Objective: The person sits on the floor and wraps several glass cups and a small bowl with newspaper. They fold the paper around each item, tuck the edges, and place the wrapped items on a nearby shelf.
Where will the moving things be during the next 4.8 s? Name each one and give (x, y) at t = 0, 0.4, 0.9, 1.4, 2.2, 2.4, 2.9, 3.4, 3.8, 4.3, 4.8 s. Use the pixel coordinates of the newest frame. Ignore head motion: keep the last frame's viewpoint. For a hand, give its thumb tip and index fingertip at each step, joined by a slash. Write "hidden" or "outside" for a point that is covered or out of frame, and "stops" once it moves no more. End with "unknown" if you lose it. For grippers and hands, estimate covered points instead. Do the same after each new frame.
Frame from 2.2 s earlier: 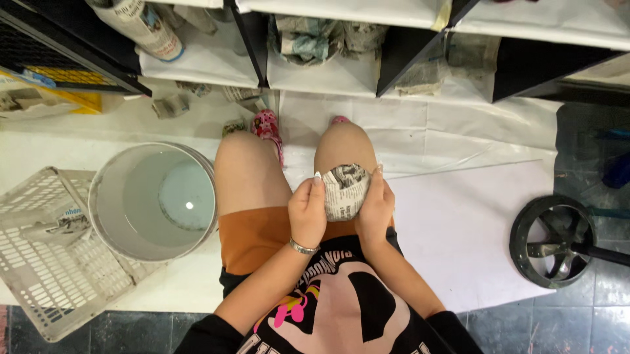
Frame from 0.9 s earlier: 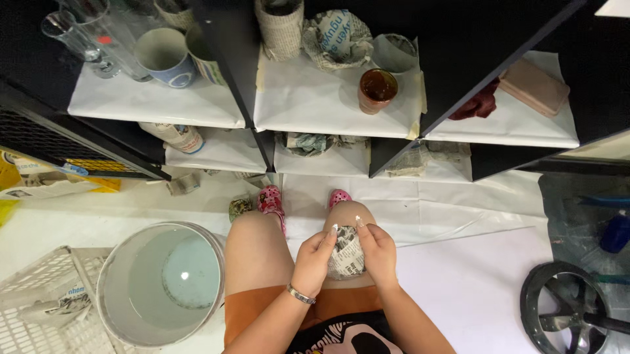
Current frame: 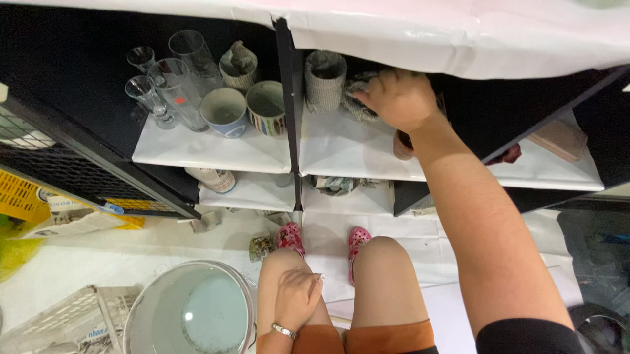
small newspaper-wrapped bowl: (362, 91) (364, 85) (374, 82) (383, 84) (383, 84) (374, 89) (389, 78) (375, 86) (371, 87) (373, 93) (373, 93)
left hand: (322, 281)/(319, 279) (328, 276)/(323, 275) (327, 275)/(322, 274) (326, 277)/(323, 275) (331, 280)/(327, 276) (333, 279)/(329, 275) (335, 277)/(330, 274) (334, 274)/(330, 272) (335, 275)/(330, 274) (336, 272)/(331, 271) (329, 272)/(325, 268)
right hand: (358, 94)/(384, 91) (356, 106)/(369, 98) (353, 109)/(364, 100) (402, 177)/(417, 144) (372, 124)/(410, 95) (359, 123)/(381, 74) (385, 82)/(396, 78) (390, 62)/(390, 66) (394, 68)/(400, 73) (398, 64)/(405, 77) (429, 238)/(433, 230)

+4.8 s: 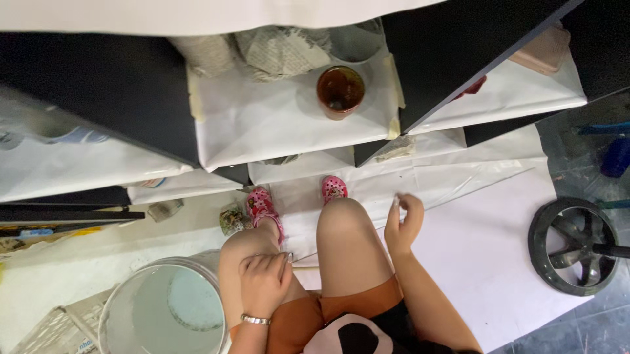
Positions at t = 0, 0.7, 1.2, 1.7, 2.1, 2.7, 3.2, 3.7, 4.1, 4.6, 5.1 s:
newspaper sheet with blue headline: (396, 149) (390, 150) (359, 250) (314, 260) (296, 276) (315, 257) (303, 253) (345, 234) (353, 261) (351, 249) (342, 252)
left hand: (288, 261)/(284, 257) (290, 257)/(286, 252) (326, 276)/(331, 254) (311, 273)/(306, 276) (303, 274)/(305, 277) (287, 276)/(293, 281) (295, 273)/(264, 253) (336, 302)/(339, 295) (303, 276)/(307, 267) (353, 278)/(341, 248) (384, 279)/(372, 237)
right hand: (393, 202)/(396, 193) (404, 143)/(407, 148) (389, 240)/(393, 239) (329, 270)/(336, 238) (305, 304)/(305, 270) (365, 244)/(360, 242) (368, 256)/(361, 242) (404, 224)/(397, 210) (405, 210)/(395, 204) (380, 217)/(391, 190) (368, 235)/(386, 204)

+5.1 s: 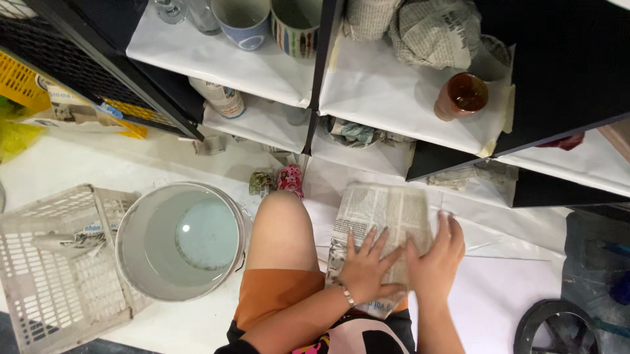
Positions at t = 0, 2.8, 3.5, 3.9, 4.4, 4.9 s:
newspaper sheet with blue headline: (382, 241) (356, 238) (363, 238) (359, 241) (361, 233) (363, 226)
blue patterned ceramic cup: (242, 22) (242, 22) (242, 22) (244, 5) (244, 26) (369, 267)
left hand: (399, 289)/(402, 247) outside (246, 19)/outside (231, 32)/(223, 23) (212, 61)/(198, 50) (359, 279)/(349, 276)
right hand: (410, 237)/(442, 213) (364, 286)/(380, 239) (367, 284)/(382, 235) (366, 284)/(381, 235) (365, 280)/(383, 233) (371, 280)/(405, 237)

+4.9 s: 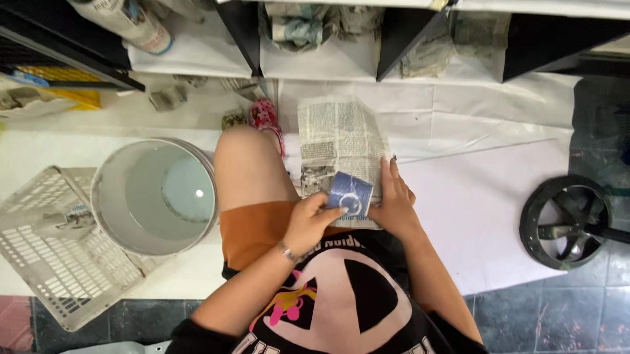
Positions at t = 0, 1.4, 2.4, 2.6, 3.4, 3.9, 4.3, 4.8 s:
newspaper sheet with blue headline: (342, 157) (345, 180) (346, 182) (347, 183) (362, 206) (361, 204) (358, 199) (354, 200)
blue patterned ceramic cup: (349, 196) (357, 222) (342, 215) (337, 209) (351, 222) stops
left hand: (343, 210)/(333, 209) (347, 246)/(357, 210) (347, 232)/(346, 201) (346, 220)/(345, 197) (357, 209)/(372, 195) (357, 207)/(381, 195) (332, 228)/(330, 201) (326, 257)/(324, 255)
right hand: (359, 210)/(387, 159) (365, 242)/(359, 202) (399, 216)/(424, 191) (372, 244)/(371, 232) (370, 257)/(366, 220) (365, 255)/(352, 208) stops

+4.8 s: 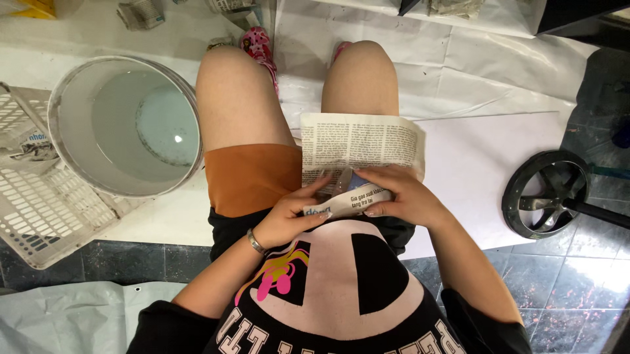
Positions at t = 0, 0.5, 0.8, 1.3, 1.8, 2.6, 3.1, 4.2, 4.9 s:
newspaper sheet with blue headline: (361, 160) (362, 159) (358, 159) (355, 162) (361, 154) (362, 152) (371, 145) (348, 117) (349, 114)
left hand: (326, 218)/(322, 217) (337, 226)/(344, 211) (334, 223)/(340, 214) (353, 232)/(353, 190) (345, 174)/(350, 159) (349, 199)/(350, 156) (350, 183)/(356, 142) (347, 134)/(342, 136) (358, 136)/(355, 131)
right hand: (367, 216)/(357, 171) (370, 190)/(356, 172) (366, 187)/(354, 172) (361, 186)/(356, 180) (357, 209)/(356, 176) (351, 197)/(359, 156) (357, 186)/(365, 157) (361, 143)/(386, 109) (352, 147)/(384, 111)

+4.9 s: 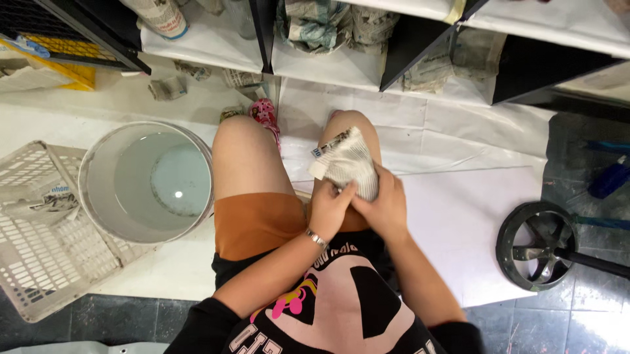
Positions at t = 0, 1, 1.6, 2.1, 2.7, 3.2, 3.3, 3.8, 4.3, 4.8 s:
newspaper sheet with blue headline: (346, 165) (369, 215) (374, 241) (345, 196) (340, 212) (349, 222) (348, 223) (343, 208) (342, 199) (341, 193)
blue patterned ceramic cup: hidden (345, 215) (353, 242) (341, 212) hidden hidden hidden hidden hidden hidden
left hand: (355, 184)/(352, 179) (357, 256)/(340, 184) (346, 282)/(362, 215) (347, 252)/(345, 183) (350, 259)/(343, 187) (352, 271)/(352, 198) (353, 265)/(348, 192) (353, 230)/(329, 170) (350, 212)/(330, 171) (345, 209)/(324, 169)
right hand: (350, 193)/(376, 163) (377, 228)/(400, 221) (414, 254)/(410, 248) (357, 257)/(361, 225) (359, 257)/(356, 239) (363, 212)/(352, 198) (362, 212)/(356, 196) (355, 285)/(344, 190) (354, 198)/(355, 190) (337, 231)/(349, 213)

